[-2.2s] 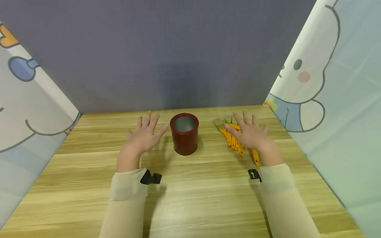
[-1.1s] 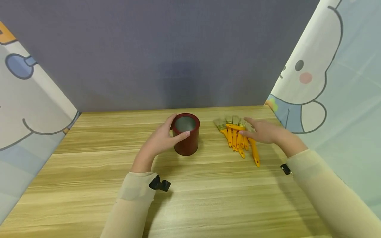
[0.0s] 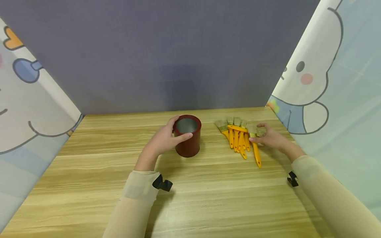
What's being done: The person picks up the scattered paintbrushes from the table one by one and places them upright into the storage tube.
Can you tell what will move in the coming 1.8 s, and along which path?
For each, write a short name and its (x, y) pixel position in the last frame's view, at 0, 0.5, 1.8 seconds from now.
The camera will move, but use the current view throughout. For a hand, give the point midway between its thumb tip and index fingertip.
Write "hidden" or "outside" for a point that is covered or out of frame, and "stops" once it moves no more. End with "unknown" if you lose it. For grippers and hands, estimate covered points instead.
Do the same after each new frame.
wide yellow-handled paintbrush: (255, 145) (255, 143) (231, 103)
right hand: (255, 132) (255, 140) (235, 101)

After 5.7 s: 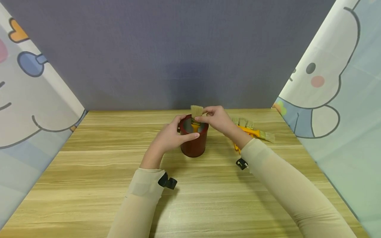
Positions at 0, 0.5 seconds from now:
right hand: (196, 118) (205, 109)

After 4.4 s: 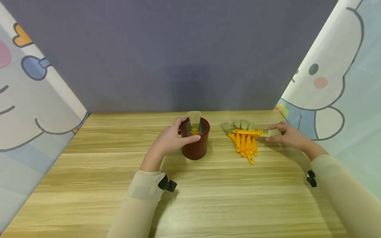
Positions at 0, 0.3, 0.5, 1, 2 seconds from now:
yellow-handled paintbrush: (257, 133) (257, 130) (256, 125) (249, 117) (237, 112)
right hand: (269, 135) (270, 129) (268, 124) (261, 117) (239, 104)

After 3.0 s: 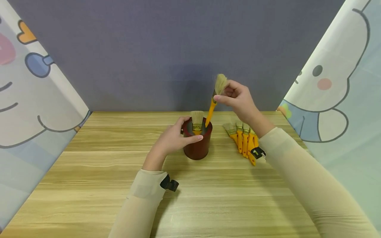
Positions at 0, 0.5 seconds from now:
yellow-handled paintbrush: (214, 101) (208, 111)
right hand: (220, 96) (213, 105)

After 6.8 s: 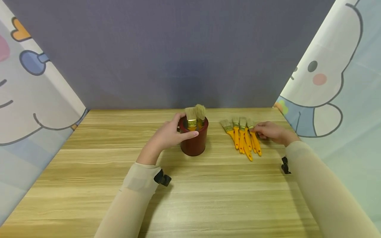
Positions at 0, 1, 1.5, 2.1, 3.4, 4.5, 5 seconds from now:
yellow-handled paintbrush: (254, 138) (239, 101) (218, 95) (205, 112) (201, 119) (199, 123) (203, 111)
right hand: (256, 133) (249, 97) (222, 93) (208, 112) (206, 119) (207, 123) (210, 108)

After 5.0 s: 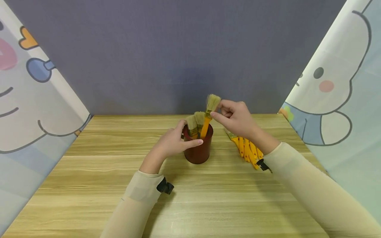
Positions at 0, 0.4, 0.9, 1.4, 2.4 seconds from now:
yellow-handled paintbrush: (208, 118) (204, 126) (201, 133) stops
right hand: (215, 116) (208, 125) (205, 132) (202, 133) (228, 111)

